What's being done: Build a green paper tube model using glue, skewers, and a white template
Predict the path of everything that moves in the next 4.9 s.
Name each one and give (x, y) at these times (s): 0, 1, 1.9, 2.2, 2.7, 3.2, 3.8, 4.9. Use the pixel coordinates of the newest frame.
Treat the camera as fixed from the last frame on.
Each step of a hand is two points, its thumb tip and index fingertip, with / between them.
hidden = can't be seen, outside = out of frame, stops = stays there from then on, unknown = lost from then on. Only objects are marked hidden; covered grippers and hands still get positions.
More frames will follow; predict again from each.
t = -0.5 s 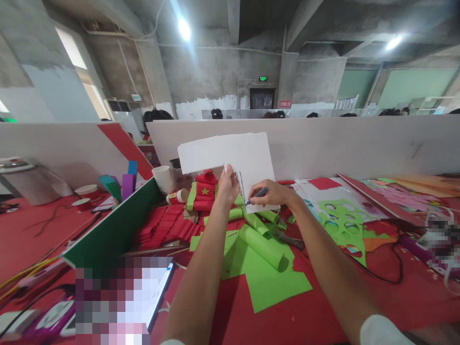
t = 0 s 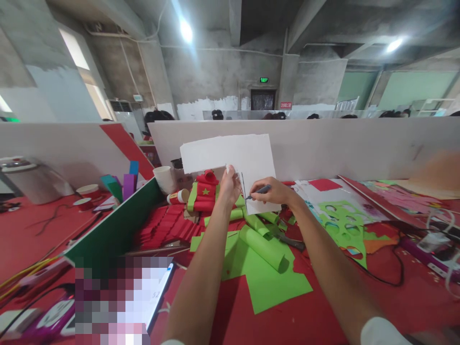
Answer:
dark marker pen: (259, 192) (260, 198) (260, 192) (260, 191) (261, 190) (261, 185) (263, 180) (263, 179)
right hand: (253, 198)/(252, 199) (255, 208)/(252, 208) (254, 199)/(250, 200) (253, 197)/(250, 198) (254, 196)/(251, 196) (254, 190)/(252, 190) (257, 184)/(252, 182) (257, 182)/(253, 179)

